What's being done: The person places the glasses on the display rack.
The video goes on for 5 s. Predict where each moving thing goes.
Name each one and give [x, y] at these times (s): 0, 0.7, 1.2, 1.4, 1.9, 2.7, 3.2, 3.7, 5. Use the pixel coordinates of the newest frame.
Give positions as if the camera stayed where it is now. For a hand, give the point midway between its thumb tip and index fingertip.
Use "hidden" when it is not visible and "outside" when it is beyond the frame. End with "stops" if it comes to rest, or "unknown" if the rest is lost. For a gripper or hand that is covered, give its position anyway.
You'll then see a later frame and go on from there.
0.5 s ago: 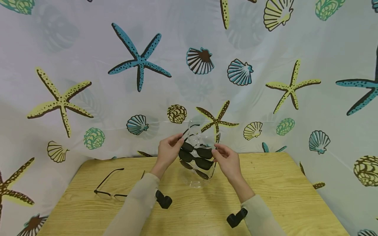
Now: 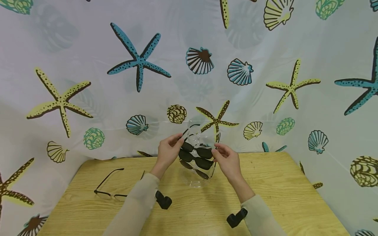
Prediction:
left hand: [174, 134] [173, 134] [166, 138] [160, 141] [135, 148] [102, 166] [94, 173] [97, 178] [97, 179]
right hand: [201, 144] [202, 144] [203, 148] [198, 152] [177, 160] [149, 174] [138, 181] [132, 185] [129, 184]

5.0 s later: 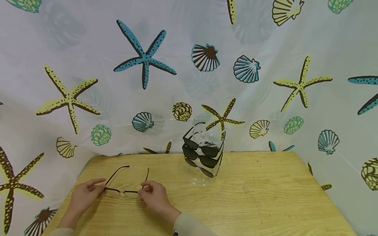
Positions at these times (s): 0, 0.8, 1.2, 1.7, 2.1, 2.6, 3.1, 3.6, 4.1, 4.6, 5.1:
half-rim clear eyeglasses: [122, 191] [127, 186] [131, 183] [135, 178] [138, 174] [142, 169] [145, 162] [150, 155] [163, 148] [179, 143] [191, 140]
left hand: [104, 175] [109, 172] [113, 169] [115, 162] [118, 159] [122, 153] [125, 147] [131, 139] [143, 131] [156, 129] [167, 126]
right hand: [135, 180] [140, 174] [144, 171] [147, 166] [151, 164] [154, 162] [158, 157] [162, 152] [174, 145] [189, 140] [199, 137]

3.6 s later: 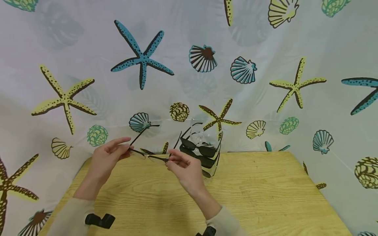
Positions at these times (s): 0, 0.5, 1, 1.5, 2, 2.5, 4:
half-rim clear eyeglasses: [148, 155] [161, 147] [177, 143] [188, 140] [194, 136] [197, 135] [198, 136]
left hand: [128, 139] [140, 132] [153, 129] [164, 127] [170, 123] [174, 121] [175, 123]
right hand: [160, 152] [171, 145] [186, 140] [197, 138] [202, 136] [205, 133] [206, 134]

